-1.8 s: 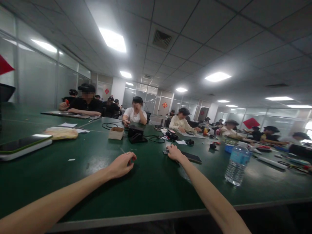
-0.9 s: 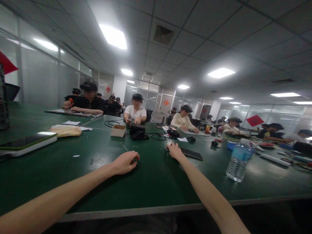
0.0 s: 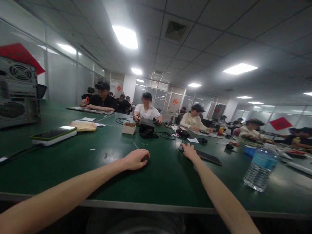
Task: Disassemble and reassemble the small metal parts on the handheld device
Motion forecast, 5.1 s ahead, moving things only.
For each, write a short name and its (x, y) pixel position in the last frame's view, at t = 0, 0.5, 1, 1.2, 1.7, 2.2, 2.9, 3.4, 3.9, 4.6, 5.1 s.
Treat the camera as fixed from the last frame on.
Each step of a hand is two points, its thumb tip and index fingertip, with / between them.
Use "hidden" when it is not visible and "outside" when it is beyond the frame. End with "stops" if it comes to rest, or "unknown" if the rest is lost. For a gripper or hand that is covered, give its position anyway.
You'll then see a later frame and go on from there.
small white and black handheld device: (182, 148) (182, 150) (184, 150) (184, 150) (187, 153) (187, 153) (186, 152) (188, 153) (190, 154) (189, 152) (187, 149)
right hand: (185, 152)/(181, 146) (185, 152)/(181, 147) (186, 151)/(189, 149) (186, 151)/(188, 150) (184, 150)/(190, 150) (184, 150)/(191, 149) (183, 150)/(190, 149) (183, 150)/(190, 151) stops

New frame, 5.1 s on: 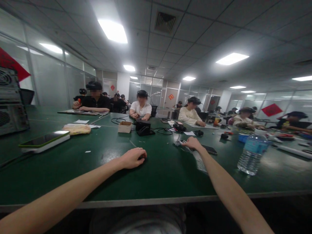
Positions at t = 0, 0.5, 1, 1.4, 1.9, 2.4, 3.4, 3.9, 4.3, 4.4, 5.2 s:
right hand: (183, 145)/(187, 146) (183, 144)/(187, 144) (183, 145)/(186, 142) (183, 144)/(186, 139) (185, 145)/(187, 139) (186, 146)/(187, 139) (185, 146)/(186, 140) (185, 146)/(186, 140) (185, 146)/(186, 140) (185, 146)/(186, 140) (182, 146)/(186, 144)

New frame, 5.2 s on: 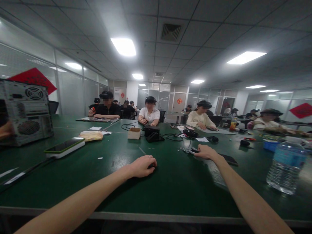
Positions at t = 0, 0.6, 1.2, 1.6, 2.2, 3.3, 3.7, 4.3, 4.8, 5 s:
right hand: (195, 153)/(199, 151) (193, 152)/(199, 152) (191, 151)/(198, 153) (191, 149)/(198, 152) (193, 145)/(198, 150) stops

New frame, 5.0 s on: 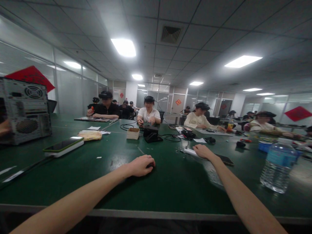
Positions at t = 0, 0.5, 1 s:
small white and black handheld device: (192, 152) (176, 157) (159, 167)
left hand: (152, 169)/(154, 168) (152, 169)/(155, 165) (157, 173)/(156, 164)
right hand: (193, 147)/(195, 151) (176, 150)/(179, 154) (160, 160)/(162, 162)

